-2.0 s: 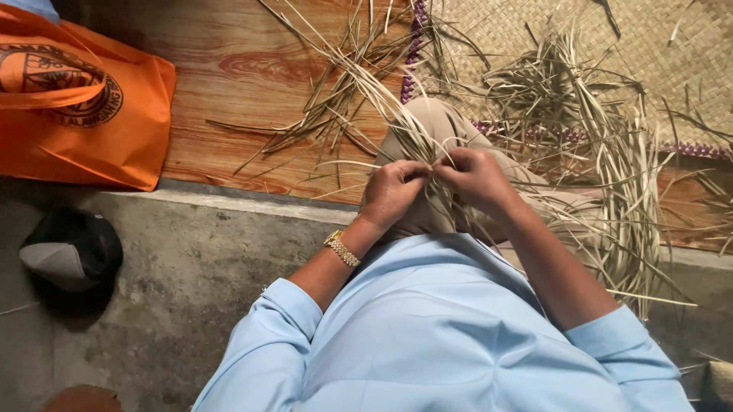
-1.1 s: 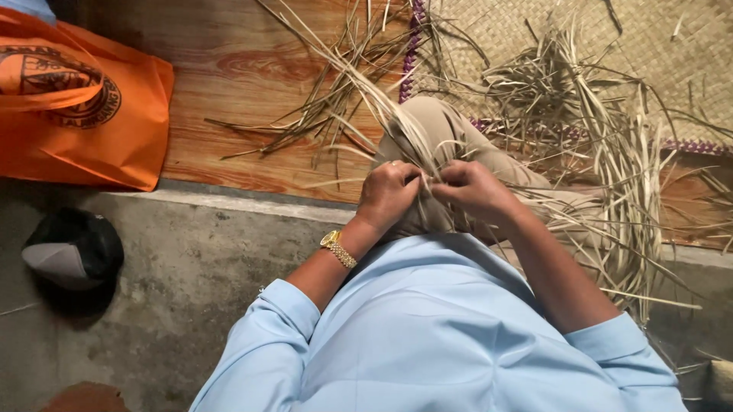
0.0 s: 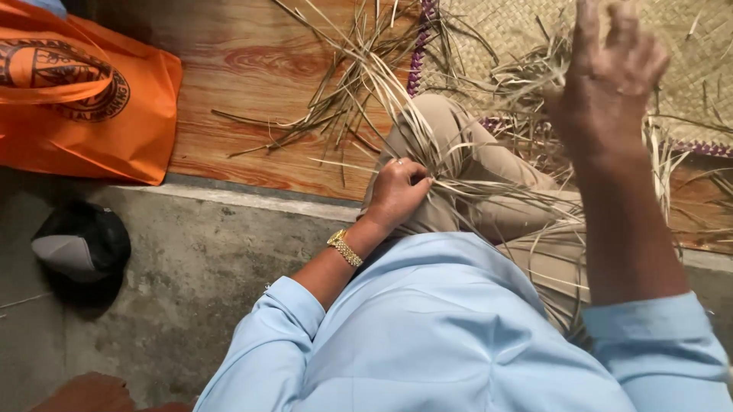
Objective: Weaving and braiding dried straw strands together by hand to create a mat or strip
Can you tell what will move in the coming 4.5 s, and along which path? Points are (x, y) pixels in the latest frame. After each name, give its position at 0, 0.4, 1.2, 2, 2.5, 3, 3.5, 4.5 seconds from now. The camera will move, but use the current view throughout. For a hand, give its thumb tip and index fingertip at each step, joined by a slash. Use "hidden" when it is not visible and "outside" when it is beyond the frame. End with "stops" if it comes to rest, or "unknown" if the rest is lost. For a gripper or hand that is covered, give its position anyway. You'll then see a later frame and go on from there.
partly braided straw bundle: (438, 181) (436, 181) (435, 180) (440, 179) (443, 181) (444, 187) (443, 175) (452, 206)
left hand: (429, 180)/(427, 179) (432, 182)/(426, 177) (429, 186)/(430, 172) (437, 184)/(435, 171) (286, 80)/(286, 77) (432, 191)/(467, 150) (435, 158)/(440, 153) (437, 184)/(435, 188)
right hand: (549, 88)/(572, 14) (449, 199)/(451, 196) (446, 200)/(444, 194) (450, 182)/(448, 177) (440, 183)/(444, 193) (446, 186)/(454, 188) (447, 181)/(455, 201) (653, 332)/(648, 305)

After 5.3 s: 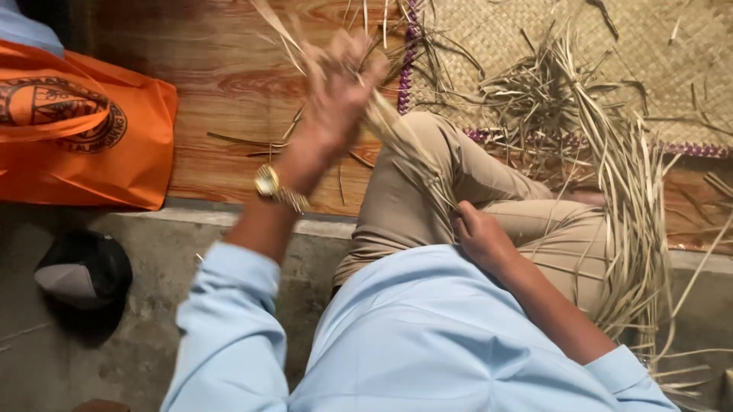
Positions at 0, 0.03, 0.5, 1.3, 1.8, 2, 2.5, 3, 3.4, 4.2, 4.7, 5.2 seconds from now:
partly braided straw bundle: (447, 206) (446, 207) (430, 201) (423, 191) (419, 189) (418, 187) (425, 191) (427, 183) (411, 182) (426, 189) stops
left hand: (353, 91)/(375, 56) (385, 96)/(390, 83) (402, 197)/(405, 175) (417, 186)/(407, 179) (413, 189)/(410, 183) (416, 189)/(412, 187) (417, 182)/(410, 182) (440, 209)/(447, 203) (385, 187)/(383, 193) (424, 188)/(410, 185) (419, 190)/(417, 184) (419, 191)/(416, 185)
right hand: (459, 221)/(465, 222) (456, 221)/(463, 221) (434, 219)/(446, 219) (423, 187)/(425, 172) (423, 188)/(422, 176) (418, 187)/(424, 183) (380, 260)/(375, 247) (438, 193)/(438, 176) (416, 194)/(412, 184) (432, 194)/(435, 190) (428, 187)/(435, 180) (428, 191)/(435, 186)

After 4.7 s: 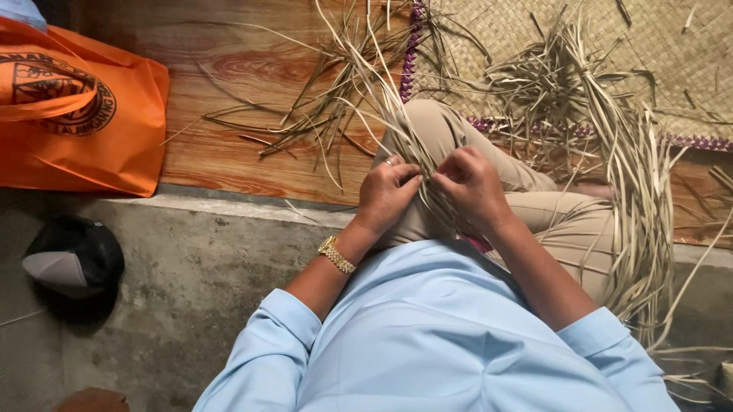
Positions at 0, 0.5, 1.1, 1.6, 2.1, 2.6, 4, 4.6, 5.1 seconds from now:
right hand: (432, 176)/(439, 169) (432, 181)/(439, 175) (429, 175)/(432, 168) (443, 185)/(441, 171) (431, 199)/(434, 196) (423, 173)/(423, 173) (433, 179)/(431, 171) (423, 180)/(423, 169) (424, 174)/(425, 167)

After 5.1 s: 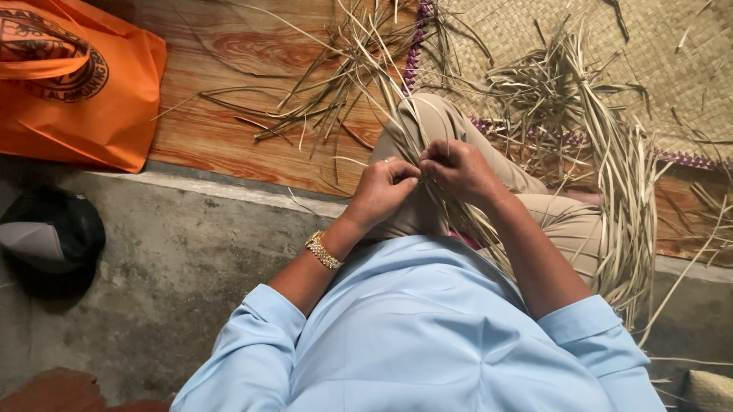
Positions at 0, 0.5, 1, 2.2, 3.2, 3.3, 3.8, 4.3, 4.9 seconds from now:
right hand: (423, 168)/(424, 162) (420, 170)/(421, 164) (421, 173)/(426, 167) (428, 190)/(430, 184) (431, 163)/(442, 149) (420, 174)/(428, 159) (426, 201)/(433, 197) (432, 199)/(452, 196) (427, 166)/(429, 170)

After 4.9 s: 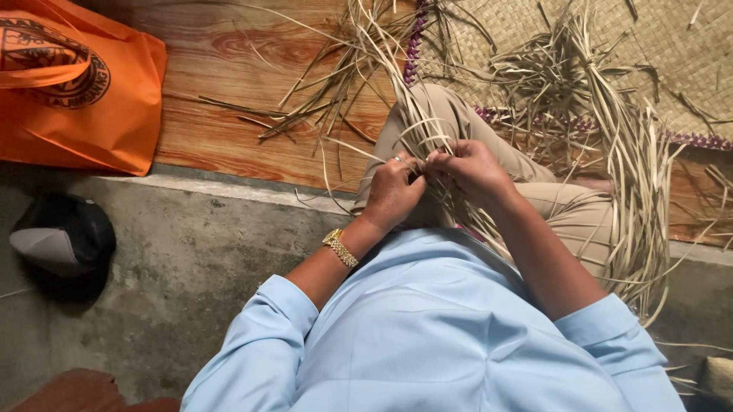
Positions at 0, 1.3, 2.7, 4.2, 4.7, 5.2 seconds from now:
partly braided straw bundle: (436, 179) (439, 165) (447, 161) (413, 164) (430, 186) (427, 196)
left hand: (426, 177)/(424, 171) (430, 152)/(425, 154) (442, 158)/(434, 165) (346, 75)/(362, 88) (382, 98)/(392, 120) (385, 103)/(397, 130)
right hand: (431, 159)/(433, 163) (444, 198)/(444, 194) (437, 187)/(454, 138) (500, 223)/(494, 236) unknown

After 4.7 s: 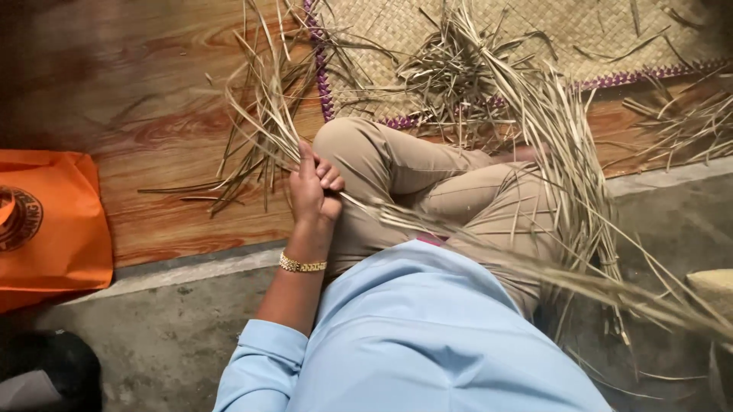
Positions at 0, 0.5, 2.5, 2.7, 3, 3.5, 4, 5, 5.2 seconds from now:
partly braided straw bundle: (372, 208) (369, 220) (397, 214) stops
long tied straw bundle: (561, 140) (561, 140) (358, 169) (360, 105) (403, 146) (384, 189) (420, 208) (401, 157) (398, 162)
left hand: (300, 143)/(317, 158) (301, 149)/(323, 168) (55, 169)/(71, 157) (138, 141)/(165, 135) (277, 154)/(301, 157) (229, 183)/(220, 172) (336, 57)/(307, 38) unknown

